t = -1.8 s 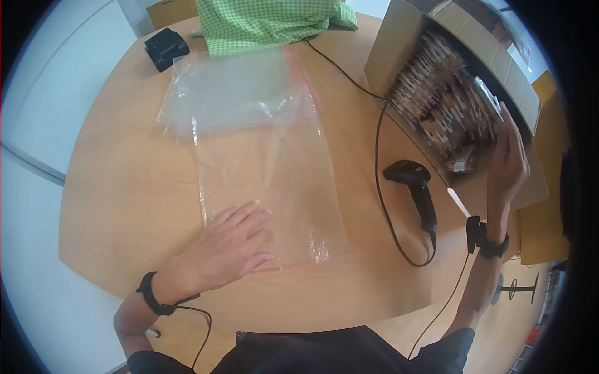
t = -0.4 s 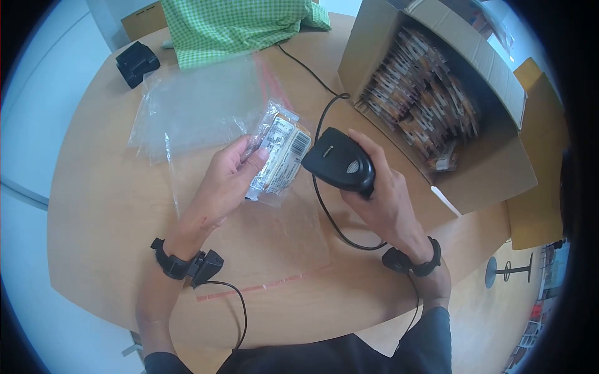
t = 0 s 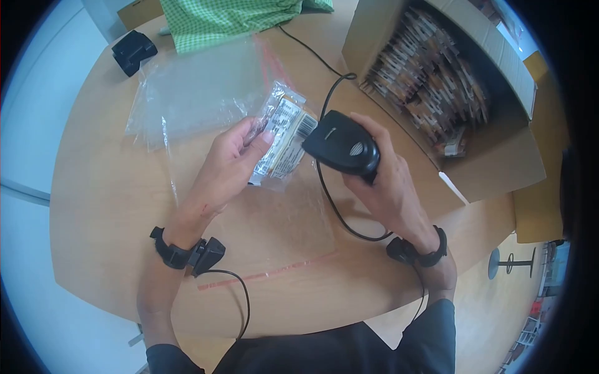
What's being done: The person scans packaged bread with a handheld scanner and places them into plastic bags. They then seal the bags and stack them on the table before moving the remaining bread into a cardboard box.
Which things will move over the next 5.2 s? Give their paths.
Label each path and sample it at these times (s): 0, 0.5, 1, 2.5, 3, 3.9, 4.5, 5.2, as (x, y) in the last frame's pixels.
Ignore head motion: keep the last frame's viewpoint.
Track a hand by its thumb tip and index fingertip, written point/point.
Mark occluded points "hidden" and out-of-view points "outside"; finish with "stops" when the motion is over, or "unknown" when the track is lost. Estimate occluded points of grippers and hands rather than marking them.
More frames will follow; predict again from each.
black handheld barcode scanner: (346, 150) (389, 142) stops
clear plastic bag with red strip: (253, 206) (253, 206) (235, 192) (240, 184) (241, 181) (248, 183) (255, 172) (255, 172)
wrapped bread with barcode label: (283, 138) (254, 140) (331, 221) (220, 214) (200, 177) (198, 148) stops
wrapped bread with barcode label: hidden hidden hidden hidden hidden hidden (416, 66) (357, 166)
wrapped bread with barcode label: hidden hidden hidden hidden hidden hidden (433, 75) (406, 142)
left hand: (269, 132)/(276, 127) (235, 132)/(240, 133) (256, 257)/(251, 229) (283, 305)/(270, 282) (282, 315)/(280, 281) (283, 315)/(294, 281) (245, 128)/(310, 154) (332, 159)/(339, 134)
right hand: (352, 168)/(360, 113) (382, 148)/(394, 115) (340, 220)/(331, 189) (283, 272)/(263, 241) (246, 256)/(232, 230) (346, 220)/(346, 207) (430, 111)/(438, 113) (439, 128)/(422, 119)

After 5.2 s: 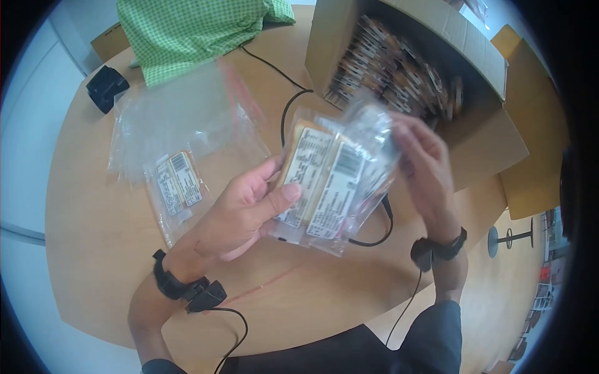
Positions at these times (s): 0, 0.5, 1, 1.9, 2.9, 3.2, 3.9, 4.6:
black handheld barcode scanner: (359, 151) (359, 151) (335, 171) (362, 159) stops
clear plastic bag with red strip: (225, 201) (225, 201) (225, 201) (225, 201) (218, 215) (223, 209) (232, 204) (226, 217)
wrapped bread with barcode label: (320, 185) (252, 167) (248, 182) (241, 212) (244, 237) (238, 178) (227, 150) (227, 150)
wrapped bread with barcode label: (373, 150) (405, 197) (405, 197) (405, 197) (405, 197) (405, 197) (405, 197) (441, 211)
left hand: (293, 184)/(301, 155) (237, 168)/(241, 145) unknown
right hand: (403, 131)/(386, 124) (385, 152)/(403, 130) (339, 193)/(338, 132) (350, 194)/(364, 139) (274, 299)/(259, 279) (263, 249)/(251, 219) (372, 251)/(371, 234) (451, 207)/(456, 185)

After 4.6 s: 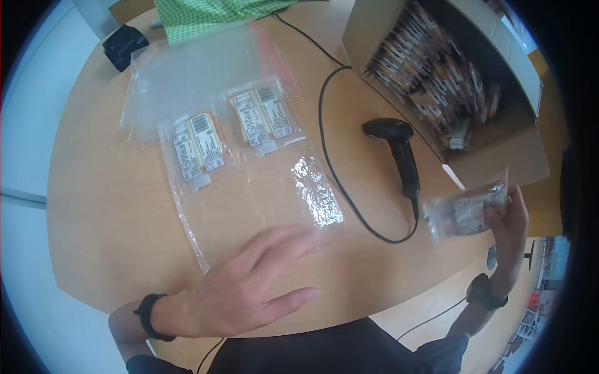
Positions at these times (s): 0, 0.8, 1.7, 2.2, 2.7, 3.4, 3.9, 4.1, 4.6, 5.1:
clear plastic bag with red strip: (248, 168) (248, 168) (248, 168) (248, 168) (241, 185) (235, 178) (230, 184) (232, 183) (230, 177) (255, 172)
wrapped bread with barcode label: (468, 211) (292, 125) (253, 164) (304, 268) (381, 233) (271, 295) (297, 265) (258, 245) (227, 216) (218, 214)
left hand: (311, 294)/(317, 233) (282, 138)/(276, 120) (229, 165)/(240, 150) (306, 294)/(322, 276) (247, 266)/(243, 243) (228, 256)/(229, 248) (220, 252)/(219, 245) (225, 256)/(226, 248) (231, 263)/(229, 250) (250, 273)/(242, 221)
right hand: (477, 209)/(485, 188) (400, 174)/(414, 118) (401, 168)/(415, 136) (323, 277)/(304, 224) (400, 240)/(392, 217) (306, 304)/(281, 293) (327, 267)/(323, 255) (296, 261)/(281, 244) (279, 275)/(254, 245) (396, 169)/(395, 141)

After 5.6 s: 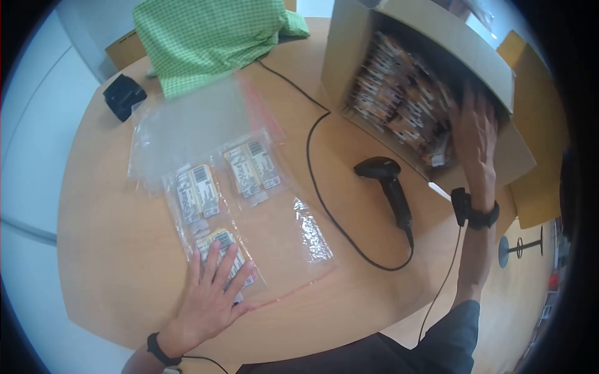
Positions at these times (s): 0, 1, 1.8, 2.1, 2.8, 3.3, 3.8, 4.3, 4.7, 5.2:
black handheld barcode scanner: (389, 182) (389, 182) (336, 202) (385, 183) (395, 189) stops
clear plastic bag with red strip: (248, 218) (242, 228) (242, 228) (242, 228) (242, 228) (240, 224) (238, 222) (236, 225) (224, 230) (220, 232)
wrapped bread with barcode label: (251, 167) (251, 167) (251, 167) (251, 167) (251, 167) (251, 167) (251, 167) (251, 167) (248, 175) (256, 183)
wrapped bread with barcode label: (225, 260) (227, 271) (227, 271) (227, 271) (227, 271) (227, 271) (227, 271) (227, 271) (207, 265) (199, 261)
wrapped bread with barcode label: hidden (277, 174) (286, 191) (260, 189) (340, 270) (299, 290) (281, 233) (280, 236) (275, 238) (266, 249)
left hand: (253, 306)/(247, 263) (265, 182)/(270, 166) (279, 195)/(277, 175) (247, 183)/(257, 178) (306, 305)/(303, 263) (269, 274)/(268, 267) (268, 300)/(266, 273) (259, 325)/(248, 296) (211, 298)/(203, 301) (183, 284)/(186, 272)
right hand: (459, 98)/(470, 78) (390, 192)/(406, 153) (341, 227)/(342, 167) (381, 198)/(386, 155) (348, 281)/(338, 277) (317, 318)/(302, 312) (322, 293)/(300, 276) (326, 269)/(322, 263) (319, 256)/(326, 257) (306, 270)/(305, 266)

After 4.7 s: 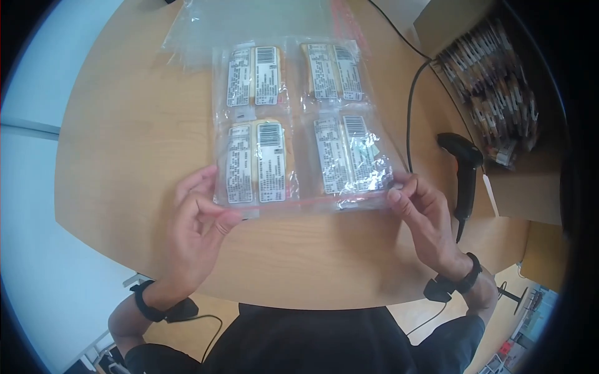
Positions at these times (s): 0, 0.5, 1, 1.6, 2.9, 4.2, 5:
clear plastic bag with red strip: (299, 117) (296, 121) (266, 158) (115, 148) (116, 142) stops
clear plastic bag with red strip: hidden hidden hidden hidden (318, 62) (321, 130) (321, 130)
wrapped bread with barcode label: (254, 77) (266, 74) (270, 94) (99, 104) (104, 111) stops
wrapped bread with barcode label: (333, 72) (345, 83) (334, 136) (145, 103) (130, 104) stops
wrapped bread with barcode label: (256, 162) (246, 154) (212, 168) (92, 176) stops
wrapped bread with barcode label: (348, 155) (338, 165) (277, 217) (138, 184) (117, 173) stops
wrapped bread with barcode label: hidden hidden hidden hidden hidden (388, 100) (435, 164)
left hand: (238, 212)/(224, 214) (204, 185)/(209, 171) (178, 183)/(190, 182) (87, 203)/(98, 198) (258, 82)/(255, 50) (379, 90)/(378, 76) (384, 137)/(392, 113)
right hand: (392, 196)/(395, 201) (372, 207)/(370, 202) (369, 126)/(366, 106) (145, 64)/(150, 59) (283, 179)/(279, 161) (449, 213)/(470, 187) (441, 171)/(436, 136)

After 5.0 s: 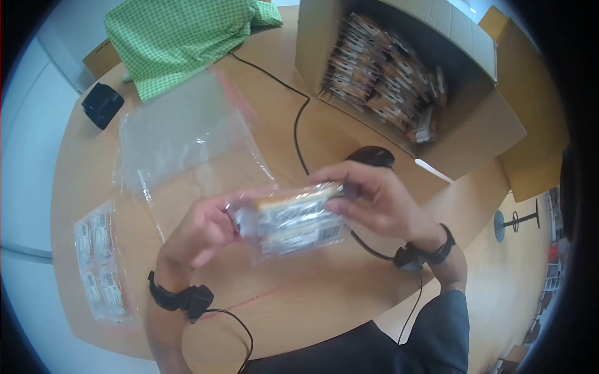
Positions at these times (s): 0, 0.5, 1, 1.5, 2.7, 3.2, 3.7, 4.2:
black handheld barcode scanner: (374, 159) (380, 167) (337, 186) (379, 165) (386, 170) stops
clear plastic bag with red strip: (220, 210) (220, 210) (220, 210) (220, 210) (230, 233) (222, 220) (229, 216) (230, 221)
wrapped bread with barcode label: (295, 220) (262, 171) (262, 170) (232, 178) (260, 303) (207, 253) (172, 200) (172, 200)
left hand: (242, 224)/(264, 187) (241, 179)/(245, 161) (240, 181)/(246, 161) (191, 189)/(213, 173) (236, 279)/(233, 274) (286, 333)/(269, 305) (282, 341)/(273, 305) (289, 346)/(287, 308)
right hand: (327, 209)/(313, 181) (374, 182)/(384, 145) (342, 212)/(345, 147) (376, 179)/(384, 143) (290, 308)/(265, 295) (268, 297)/(238, 275) (239, 295)/(212, 278) (413, 50)/(414, 43)

